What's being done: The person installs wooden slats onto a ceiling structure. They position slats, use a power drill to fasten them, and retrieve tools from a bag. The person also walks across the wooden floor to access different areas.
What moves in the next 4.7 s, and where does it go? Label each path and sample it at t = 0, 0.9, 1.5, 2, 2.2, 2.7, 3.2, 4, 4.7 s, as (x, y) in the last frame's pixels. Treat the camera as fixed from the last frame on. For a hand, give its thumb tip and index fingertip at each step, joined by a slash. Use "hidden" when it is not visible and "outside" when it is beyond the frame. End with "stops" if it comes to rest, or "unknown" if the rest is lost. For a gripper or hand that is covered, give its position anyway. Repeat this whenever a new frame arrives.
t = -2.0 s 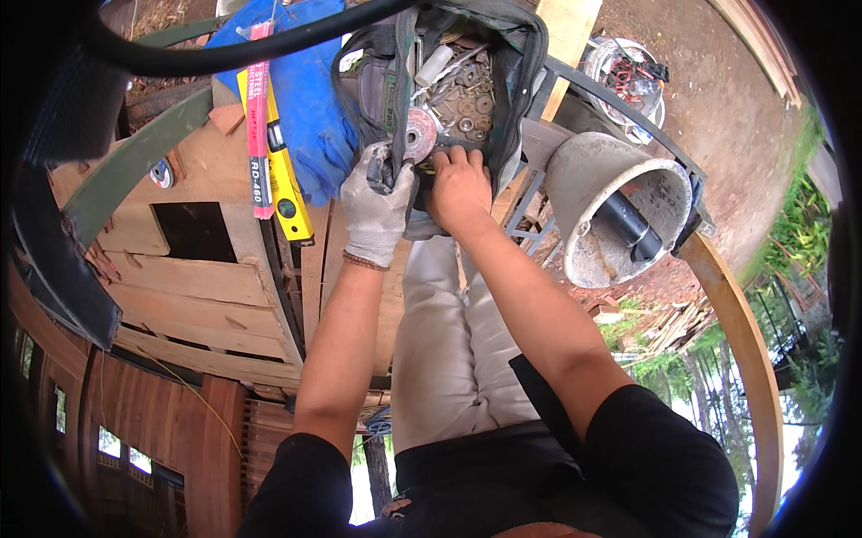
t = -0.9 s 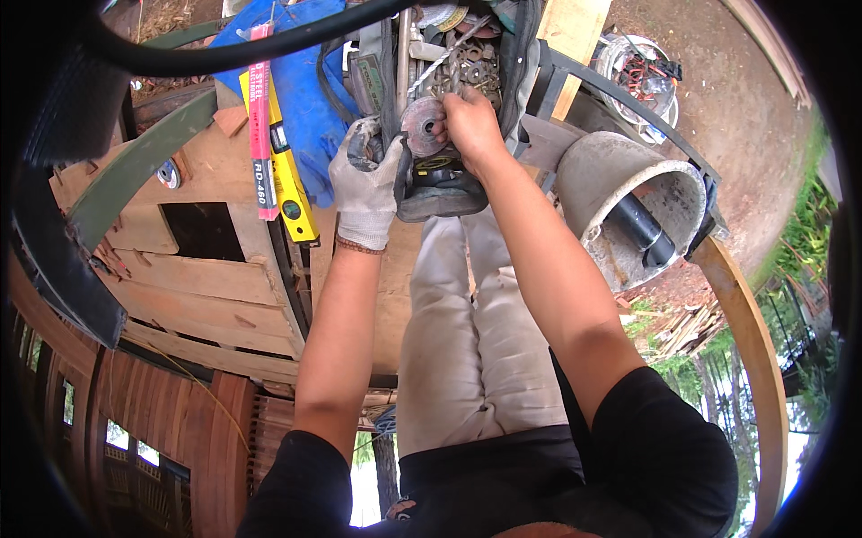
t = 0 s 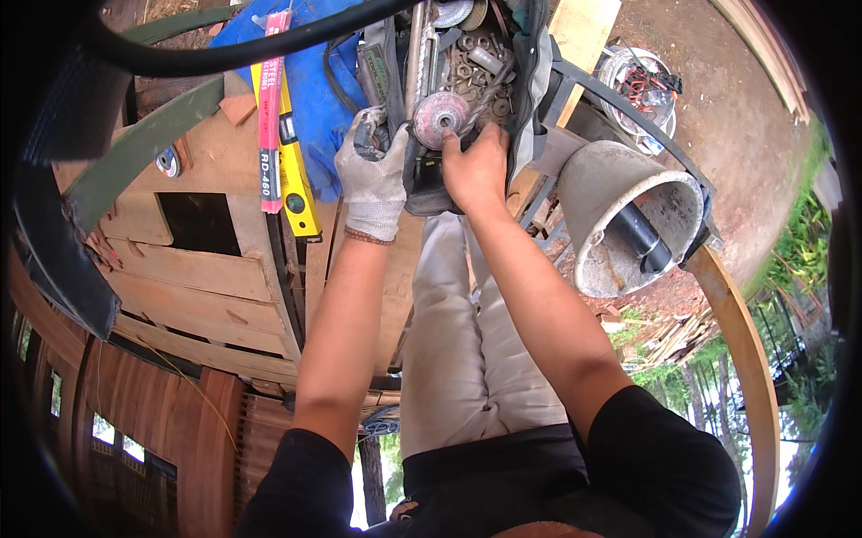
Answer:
orange-labeled grinding disc: hidden (409, 19) (430, 36) (432, 83) stops
crumpled white scrap: hidden hidden hidden (469, 37) hidden hidden hidden (475, 54) (489, 78)
metal drill bits: hidden hidden hidden hidden hidden hidden hidden (499, 55) (525, 82)
left hand: (400, 130)/(384, 113) (375, 138)/(358, 122) (411, 129)/(392, 112) (403, 138)/(387, 120) (411, 139)/(396, 119) (410, 136)/(395, 117) (421, 138)/(404, 118) (404, 136)/(388, 117) (375, 140)/(402, 115)
right hand: (458, 128)/(481, 121) (417, 138)/(418, 130) (463, 28)/(453, 6) (487, 69)/(481, 68) (475, 41)/(469, 38) (481, 57)/(470, 42) (505, 62)/(498, 53) (488, 67)/(482, 51) (506, 82)/(512, 82)

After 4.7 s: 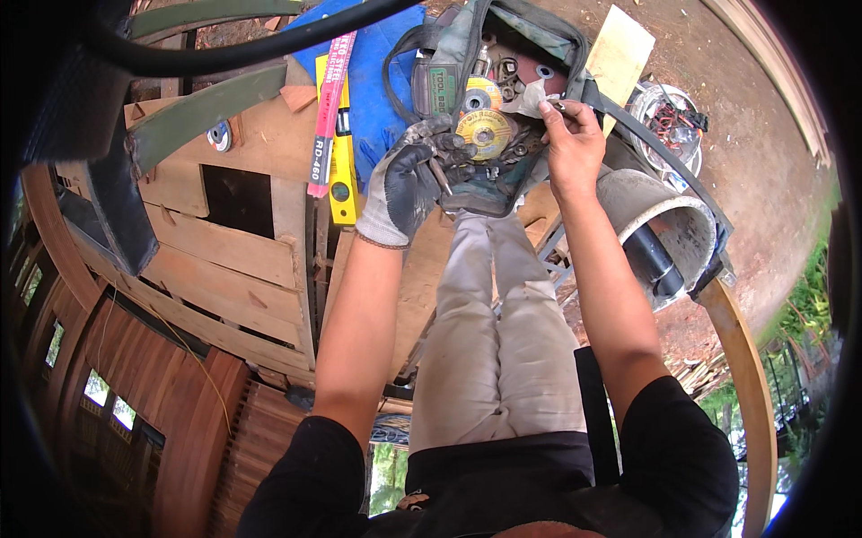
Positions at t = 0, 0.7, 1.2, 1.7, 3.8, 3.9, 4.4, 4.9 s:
crumpled white scrap: (528, 100) (551, 73) (540, 63) (540, 63) hidden hidden hidden hidden
metal drill bits: (559, 106) (591, 97) (551, 120) (508, 189) (96, 428) (93, 420) (55, 339) (51, 323)
left hand: (425, 141)/(450, 124) (495, 56)/(481, 40) (495, 102)/(494, 89) (486, 213)/(497, 192) (96, 430)/(92, 422) (92, 422)/(88, 414) (52, 341)/(54, 335) (51, 322)/(52, 317)
right hand: (543, 105)/(547, 106) (588, 96)/(587, 86) (576, 122)/(572, 113) (549, 165)/(559, 169) (61, 374)/(62, 369) (60, 354)/(60, 348) (52, 327)/(52, 323) (48, 327)/(47, 321)

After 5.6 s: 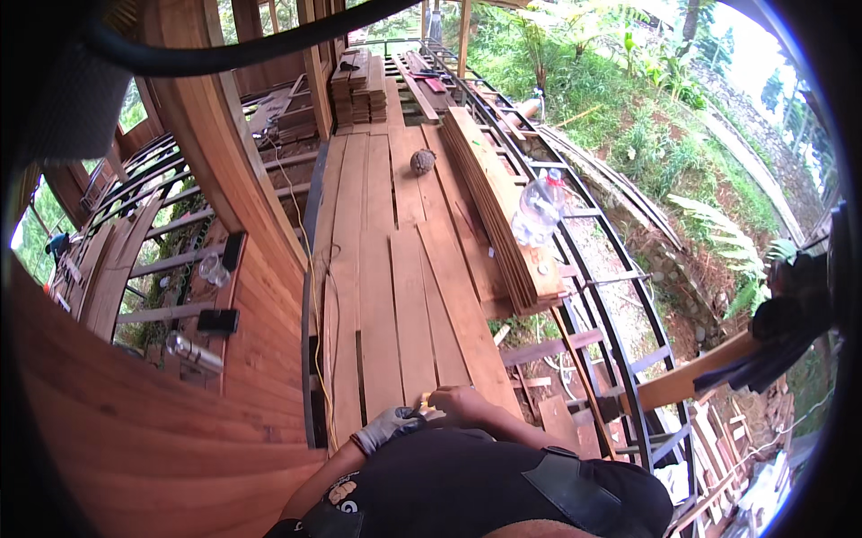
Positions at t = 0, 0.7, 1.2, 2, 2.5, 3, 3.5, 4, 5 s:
metal drill bits: (375, 399) (314, 197) (318, 164) (259, 149) (257, 112) (243, 118) (230, 124) (220, 129) (225, 91)
left hand: (419, 419)/(424, 420) (319, 195)/(324, 200) (322, 163)/(322, 168) (260, 147)/(262, 148) (257, 111)/(259, 112) (246, 145)/(247, 146) (208, 145)/(209, 145) (218, 127)/(222, 129) (225, 88)/(228, 91)
right hand: (429, 423)/(431, 403) (443, 249)/(443, 253) (412, 187)/(411, 191) (332, 123)/(335, 126) (325, 113)/(327, 114) (296, 102)/(297, 103) (276, 102)/(279, 104) (278, 109)/(280, 109) (267, 95)/(269, 96)

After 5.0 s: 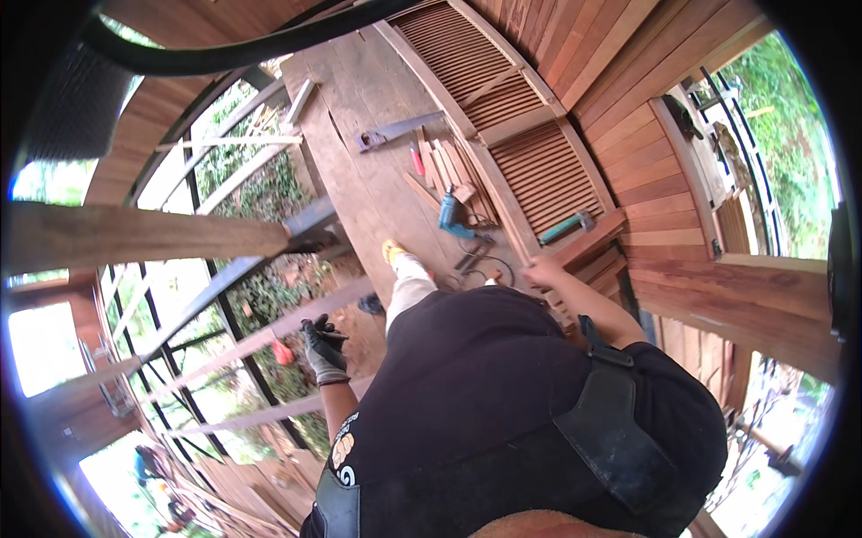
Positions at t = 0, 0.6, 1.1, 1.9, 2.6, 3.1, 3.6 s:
metal drill bits: (327, 335) (338, 184) (372, 144) hidden hidden hidden hidden
small wooden block: (463, 192) (463, 192) (463, 192) (463, 192) (473, 189) (479, 150) (479, 149)
left hand: (307, 317)/(327, 313) (336, 168)/(346, 169) (375, 128)/(379, 136) (474, 129)/(484, 121) (483, 125)/(489, 124) stops
right hand: (529, 272)/(533, 272) (371, 195)/(384, 193) (368, 150)/(375, 156) (430, 235)/(430, 244) (464, 194)/(480, 202) (473, 165)/(493, 158) (470, 162)/(493, 160)

